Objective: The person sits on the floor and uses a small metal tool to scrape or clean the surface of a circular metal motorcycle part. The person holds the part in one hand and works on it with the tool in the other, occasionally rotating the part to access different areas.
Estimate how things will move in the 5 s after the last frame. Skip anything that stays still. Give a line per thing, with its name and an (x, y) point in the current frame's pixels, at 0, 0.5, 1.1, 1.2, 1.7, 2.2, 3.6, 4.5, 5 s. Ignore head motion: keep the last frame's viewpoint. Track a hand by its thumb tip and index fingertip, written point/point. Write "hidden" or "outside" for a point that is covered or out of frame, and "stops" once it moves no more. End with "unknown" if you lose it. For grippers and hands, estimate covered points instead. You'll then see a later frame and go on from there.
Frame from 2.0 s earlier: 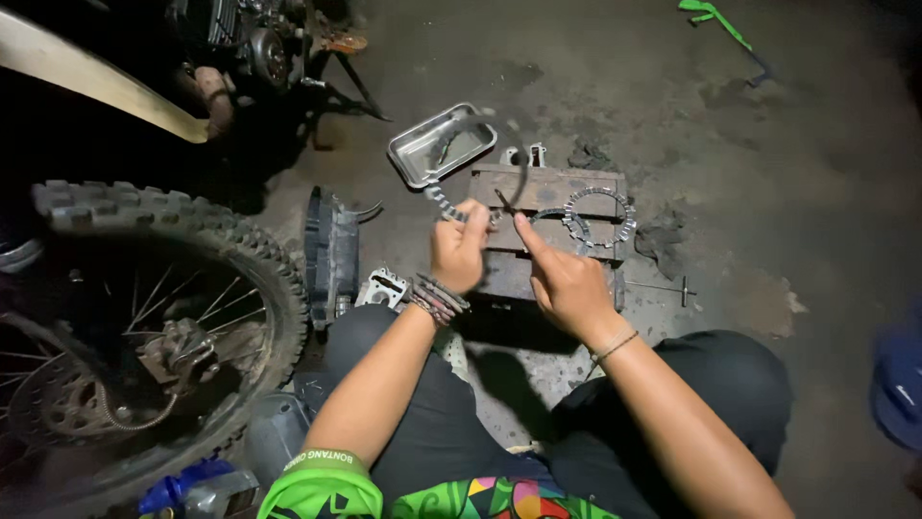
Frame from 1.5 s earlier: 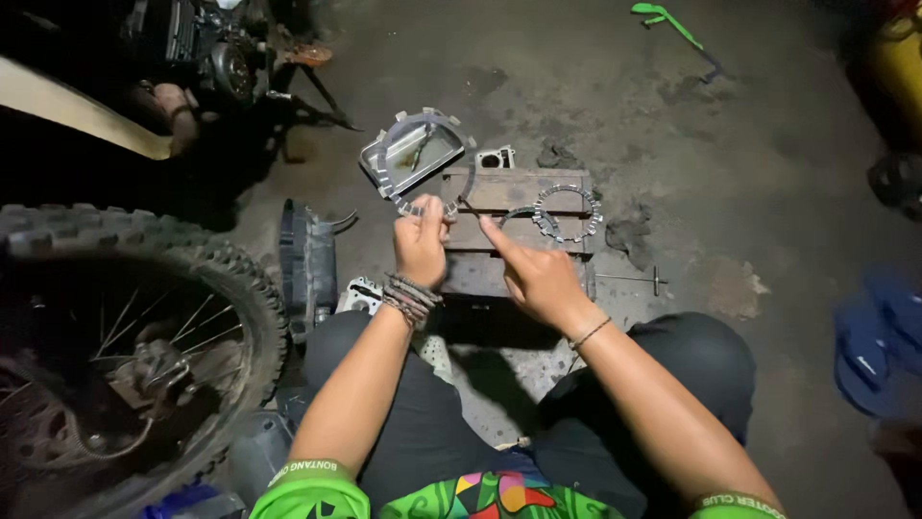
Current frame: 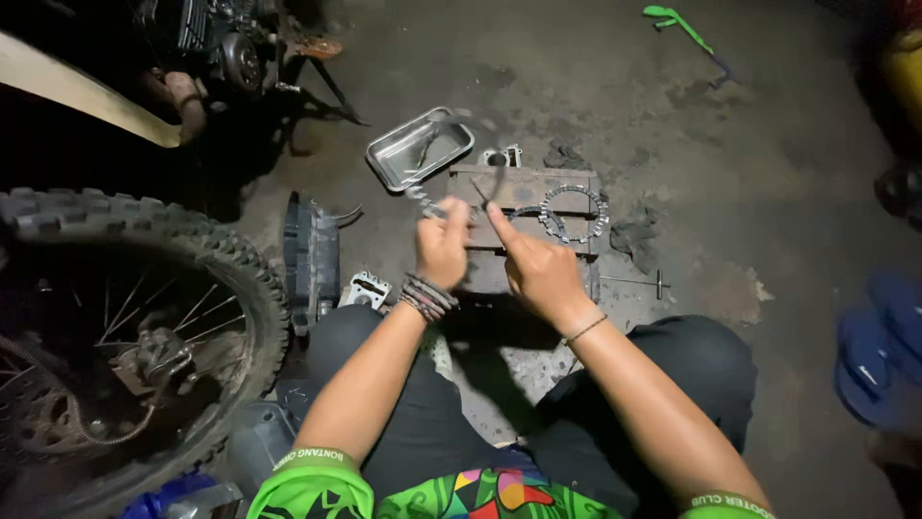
toothed clutch friction plate ring: (454, 164) (409, 148) (433, 155) (433, 157) (438, 161) (405, 147) (403, 148) (443, 165) (365, 148)
thin orange hacksaw blade: (484, 199) (482, 208) (479, 206) (480, 206) (482, 207) (480, 207) (475, 208) (481, 199) (475, 221)
left hand: (460, 198)/(464, 237) (418, 182)/(432, 213) (440, 191)/(458, 215) (442, 191)/(460, 215) (446, 193)/(462, 219) (416, 182)/(436, 207) (414, 184)/(430, 208) (452, 195)/(466, 221) (383, 178)/(404, 188)
right hand: (517, 255)/(489, 212) (524, 267)/(492, 219) (516, 261)/(485, 217) (518, 259)/(486, 215) (515, 263)/(489, 216) (517, 272)/(491, 219) (515, 264)/(485, 219) (514, 262)/(489, 213) (513, 278)/(485, 230)

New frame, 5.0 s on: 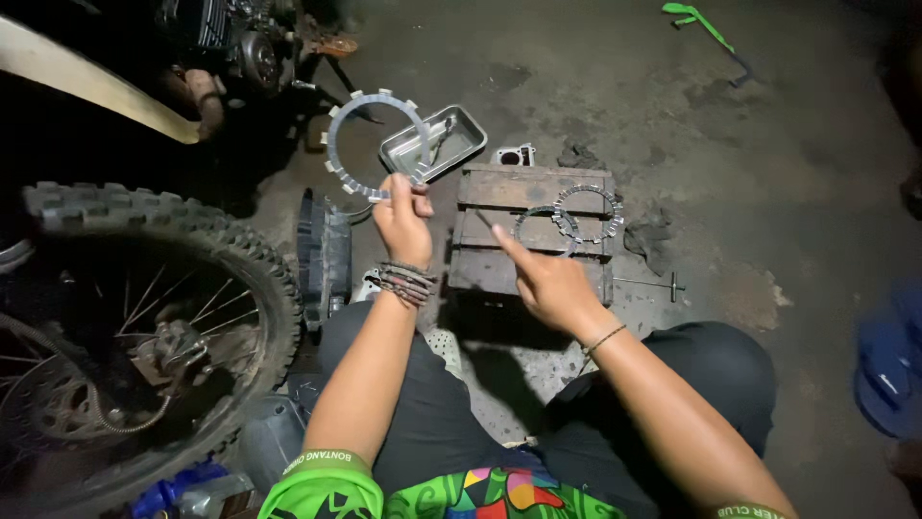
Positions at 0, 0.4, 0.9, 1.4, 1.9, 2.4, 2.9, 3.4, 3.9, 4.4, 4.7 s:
toothed clutch friction plate ring: (379, 147) (496, 187) (529, 217) (494, 257) (469, 238) (465, 233) (459, 234) (460, 234) (456, 233) (463, 233) (467, 237)
thin orange hacksaw blade: (487, 222) (566, 219) (588, 208) (540, 193) (509, 204) (505, 205) stops
left hand: (396, 177)/(417, 188) (507, 223)/(519, 237) (483, 205)/(490, 198) (508, 226)/(499, 212) (472, 199)/(460, 189) (467, 196)/(455, 187) (464, 197)/(452, 189) (463, 197)/(453, 189) (456, 193)/(444, 186) (460, 193)/(448, 189) (470, 199)/(457, 195)
right hand: (524, 279)/(497, 231) (559, 224)/(582, 180) (581, 217)/(601, 166) (550, 234)/(544, 191) (545, 263)/(516, 216) (546, 263)/(516, 218) (544, 271)/(513, 223) stops

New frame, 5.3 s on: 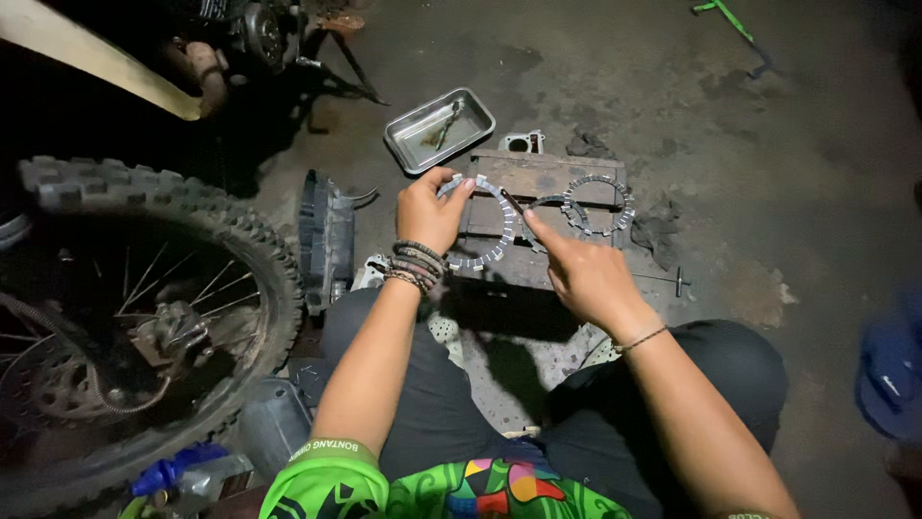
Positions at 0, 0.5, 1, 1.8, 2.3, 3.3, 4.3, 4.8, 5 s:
thin orange hacksaw blade: (516, 205) (514, 203) (517, 198) (515, 203) (517, 202) (518, 200) (531, 188) (516, 202) (516, 203)
right hand: (554, 266)/(526, 217) (555, 265)/(524, 216) (556, 262)/(528, 215) (555, 264)/(524, 217) (557, 265)/(527, 218) (556, 263)/(528, 216) (565, 256)/(542, 199) (557, 265)/(528, 213) (558, 266)/(527, 219)

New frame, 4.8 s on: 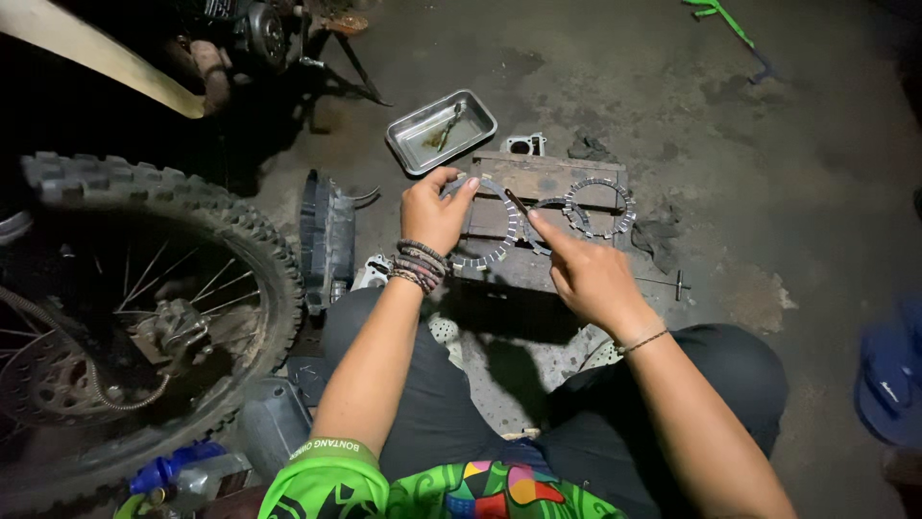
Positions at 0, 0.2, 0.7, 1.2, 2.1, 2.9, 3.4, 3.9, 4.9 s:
thin orange hacksaw blade: (519, 203) (518, 205) (519, 205) (520, 204) (518, 204) (517, 205) (524, 196) (554, 197) (525, 197)
right hand: (559, 267)/(530, 215) (559, 268)/(529, 221) (559, 268)/(529, 221) (557, 268)/(532, 219) (557, 268)/(529, 221) (557, 268)/(528, 220) (557, 259)/(534, 208) (565, 247)/(559, 188) (559, 256)/(538, 205)

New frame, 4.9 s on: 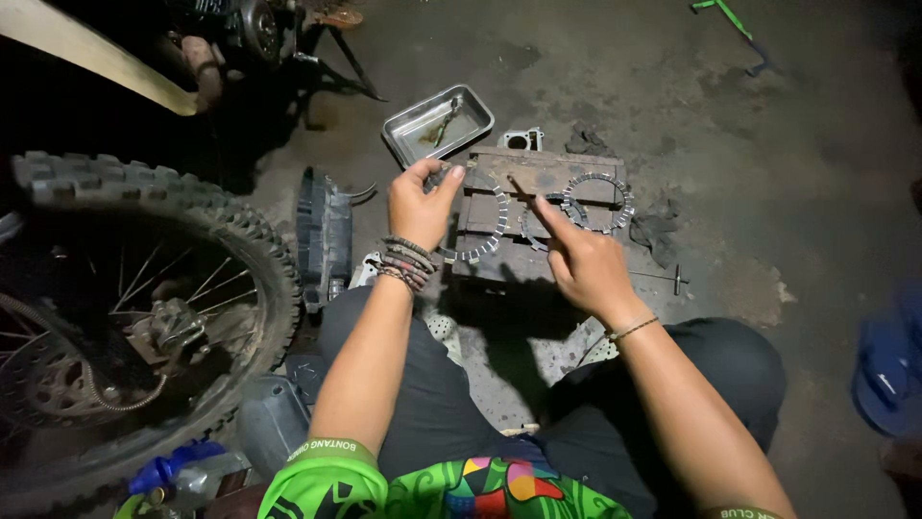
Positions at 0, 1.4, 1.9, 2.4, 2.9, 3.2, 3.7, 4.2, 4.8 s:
toothed clutch friction plate ring: (460, 213) (479, 227) (460, 215) (473, 222) (479, 229) (482, 230) (448, 211) (461, 215) (471, 225)
left hand: (459, 173)/(447, 173) (485, 186)/(471, 181) (461, 173)/(447, 169) (477, 181)/(467, 176) (486, 193)/(473, 185) (491, 196)/(478, 189) (444, 169)/(432, 168) (459, 174)/(450, 172) (472, 182)/(460, 179)

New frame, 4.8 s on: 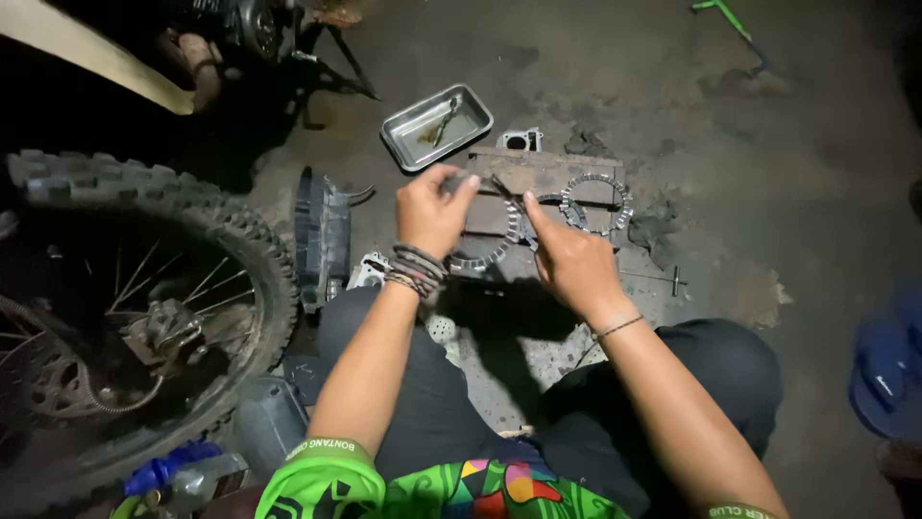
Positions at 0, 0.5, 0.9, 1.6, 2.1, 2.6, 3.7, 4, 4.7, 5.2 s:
toothed clutch friction plate ring: (471, 222) (442, 203) (458, 212) (457, 214) (456, 209) (466, 215) (461, 216) (463, 211) (457, 211) (465, 216)
left hand: (473, 179)/(460, 176) (437, 159)/(426, 160) (458, 169)/(444, 167) (462, 171)/(449, 168) (455, 167)/(438, 164) (474, 175)/(460, 170) (465, 174)/(452, 172) (466, 173)/(451, 169) (458, 171)/(445, 169) (470, 179)/(455, 173)

